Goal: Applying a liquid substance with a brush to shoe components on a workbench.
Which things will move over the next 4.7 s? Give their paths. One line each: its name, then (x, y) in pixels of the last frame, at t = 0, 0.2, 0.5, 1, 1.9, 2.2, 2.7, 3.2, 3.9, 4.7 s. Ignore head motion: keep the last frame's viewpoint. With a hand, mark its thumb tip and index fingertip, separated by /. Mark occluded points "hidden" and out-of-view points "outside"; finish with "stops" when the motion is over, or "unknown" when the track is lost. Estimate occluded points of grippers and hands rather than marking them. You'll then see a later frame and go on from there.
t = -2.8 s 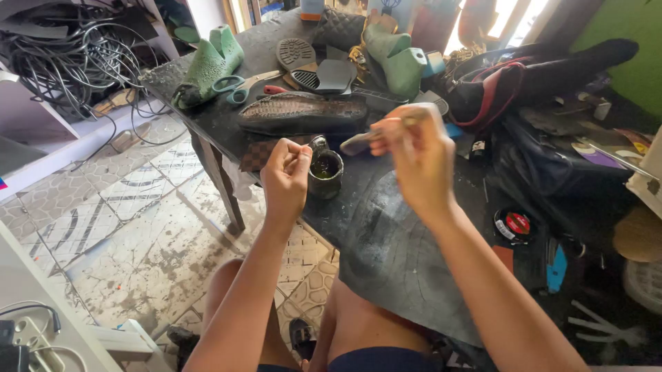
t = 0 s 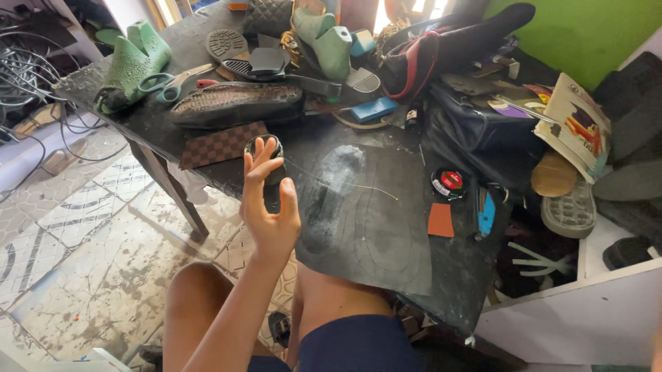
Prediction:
wooden-handled glue brush: hidden (547, 37) (415, 186) (404, 172) (313, 156) (469, 61) (348, 153) (378, 145) (386, 155) (428, 159)
black sheet with traced sole outlines: (364, 217) (364, 217) (364, 217) (361, 215) (359, 234) (357, 218) stops
left hand: (281, 181)/(280, 162) (262, 201)/(256, 185) (288, 238)/(287, 227) (397, 301)/(396, 290) (390, 302)/(390, 294) (389, 303)/(389, 295) (392, 304)/(392, 293) stops

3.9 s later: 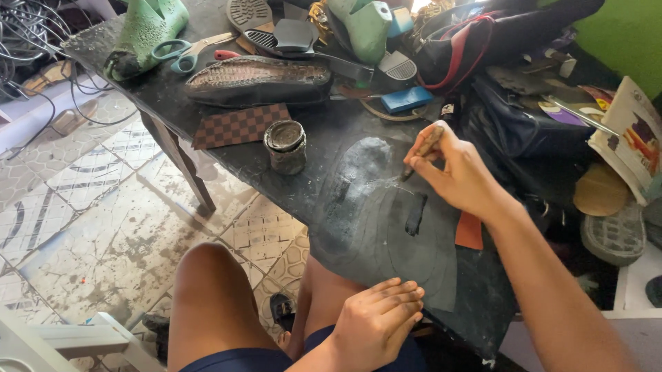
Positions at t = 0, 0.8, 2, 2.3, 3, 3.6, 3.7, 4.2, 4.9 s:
wooden-handled glue brush: (423, 152) (467, 158) (472, 167) (471, 167) (471, 164) (467, 164) (467, 163) (493, 159) (440, 230)
black sheet with traced sole outlines: (385, 217) (386, 215) (400, 220) (400, 220) (400, 220) (400, 220) (400, 220) (400, 220) (386, 217)
left hand: (416, 316)/(419, 305) (418, 319)/(418, 307) (391, 210)/(403, 194) (391, 213)/(402, 190) (383, 195)/(405, 186) (416, 243)/(404, 224) (424, 245)/(399, 235) (422, 327)/(435, 306) (393, 301)/(406, 292)
right hand: (412, 161)/(419, 147) (467, 147)/(474, 146) (477, 159)/(478, 160) (477, 159)/(478, 160) (476, 158)/(478, 158) (474, 156)/(475, 155) (474, 155)/(475, 154) (480, 156)/(490, 150) (430, 234)/(434, 227)

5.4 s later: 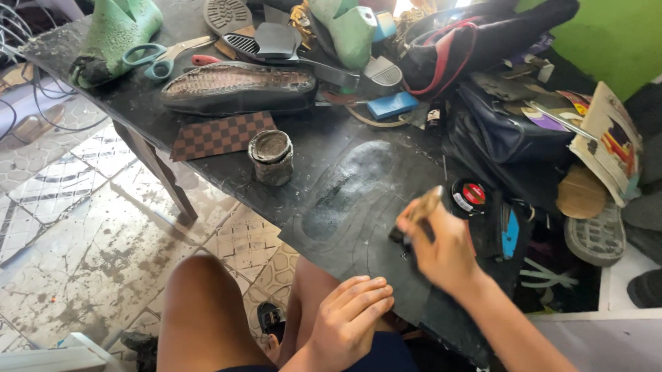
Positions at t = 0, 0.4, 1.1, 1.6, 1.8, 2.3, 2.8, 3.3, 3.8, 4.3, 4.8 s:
wooden-handled glue brush: (418, 214) (427, 176) (406, 202) (439, 175) (428, 236) (444, 180) (444, 167) (441, 226) (472, 130) (427, 83) (343, 54)
left hand: (379, 307)/(389, 297) (375, 307)/(385, 295) (376, 306)/(385, 297) (376, 304)/(384, 296) (380, 305)/(385, 298) (379, 304)/(384, 298) (378, 304)/(385, 298) (379, 303)/(385, 298) (378, 307)/(384, 299) (338, 271)/(341, 245) (269, 147)/(259, 146)
right hand: (407, 214)/(415, 204) (408, 186)/(418, 179) (393, 205)/(402, 197) (415, 188)/(423, 184) (411, 242)/(414, 235) (422, 194)/(428, 191) (431, 176)/(436, 172) (425, 237)/(426, 226) (453, 136)/(460, 132) (421, 73)/(431, 67) (349, 40)/(364, 29)

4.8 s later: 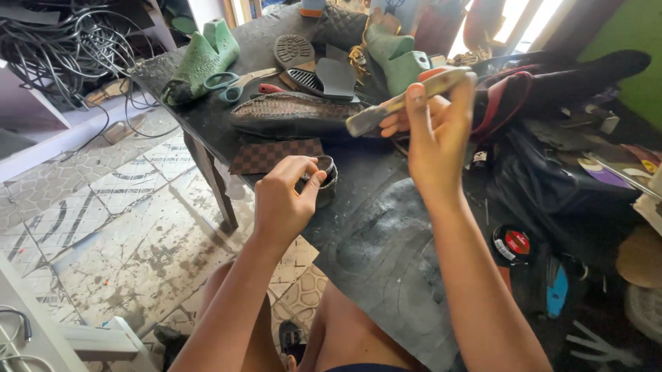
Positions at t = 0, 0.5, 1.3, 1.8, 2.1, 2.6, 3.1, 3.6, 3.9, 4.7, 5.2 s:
wooden-handled glue brush: (405, 99) (318, 155) (352, 155) (371, 24) (441, 25) (605, 28) (512, 239) (471, 305) (458, 320) (477, 300) (469, 326)
round metal lid of glue tin: (321, 166) (304, 147) (307, 149) (309, 150) (313, 156) (318, 171) stops
left hand: (323, 174)/(315, 173) (292, 142)/(287, 152) (297, 143)/(292, 152) (300, 148)/(295, 157) (304, 155)/(299, 160) (323, 184)/(312, 182) (355, 304)/(355, 296) (400, 344)/(400, 350) (413, 344)/(414, 355) (417, 350)/(416, 366) (415, 346)/(418, 358)
right hand: (413, 88)/(428, 79) (311, 159)/(318, 152) (347, 130)/(356, 137) (411, 27)/(389, 28) unknown

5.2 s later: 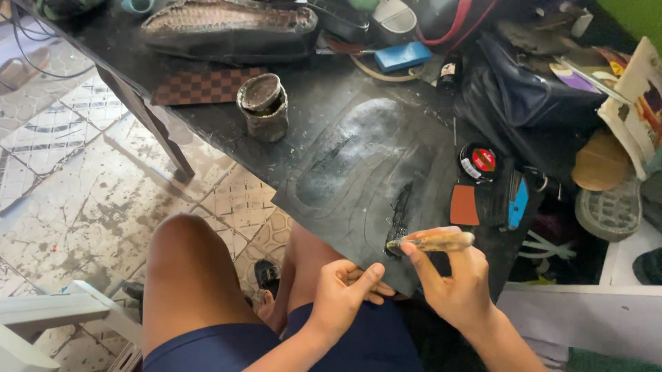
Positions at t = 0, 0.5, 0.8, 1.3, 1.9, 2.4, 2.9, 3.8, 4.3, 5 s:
wooden-handled glue brush: (430, 243) (439, 231) (437, 235) (394, 219) (389, 235) (395, 250) (380, 238) (417, 240) (406, 241) (390, 228)
left hand: (378, 268)/(383, 278) (377, 268)/(367, 288) (374, 268)/(372, 284) (380, 273)/(377, 282) (377, 272)/(374, 286) (379, 273)/(379, 284) (378, 273)/(377, 284) (372, 273)/(377, 279) (371, 271)/(368, 283) (368, 266)/(372, 276)
right hand: (410, 242)/(421, 237) (419, 225)/(430, 221) (419, 238)/(433, 229) (392, 234)/(387, 228) (384, 244)/(380, 241) (392, 254)/(385, 252) (382, 246)/(371, 238) (402, 246)/(407, 237) (390, 244)/(396, 234) (379, 228)/(383, 221)

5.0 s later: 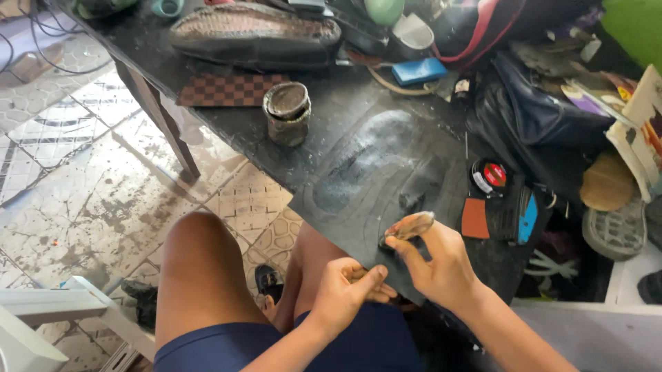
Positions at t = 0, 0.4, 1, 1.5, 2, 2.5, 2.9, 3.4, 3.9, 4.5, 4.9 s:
wooden-handled glue brush: (408, 229) (470, 205) (438, 200) (444, 187) (420, 200) (422, 187) (420, 186) (408, 219) (473, 179) (419, 190) (413, 222)
left hand: (382, 266)/(384, 276) (383, 263)/(378, 279) (390, 271)/(385, 278) (390, 270)/(382, 282) (381, 262)/(377, 282) (372, 255)/(366, 277) (372, 254)/(369, 275) (371, 252)/(369, 272) (370, 253)/(369, 273) (386, 270)/(379, 283) (379, 260)/(377, 277)
right hand: (396, 228)/(402, 222) (441, 214)/(448, 208) (411, 201)/(427, 207) (421, 191)/(433, 194) (397, 208)/(410, 207) (399, 195)/(412, 187) (398, 205)/(408, 201) (393, 221)/(404, 220) (437, 202)/(443, 192) (400, 208)/(406, 199) (396, 230)/(402, 223)

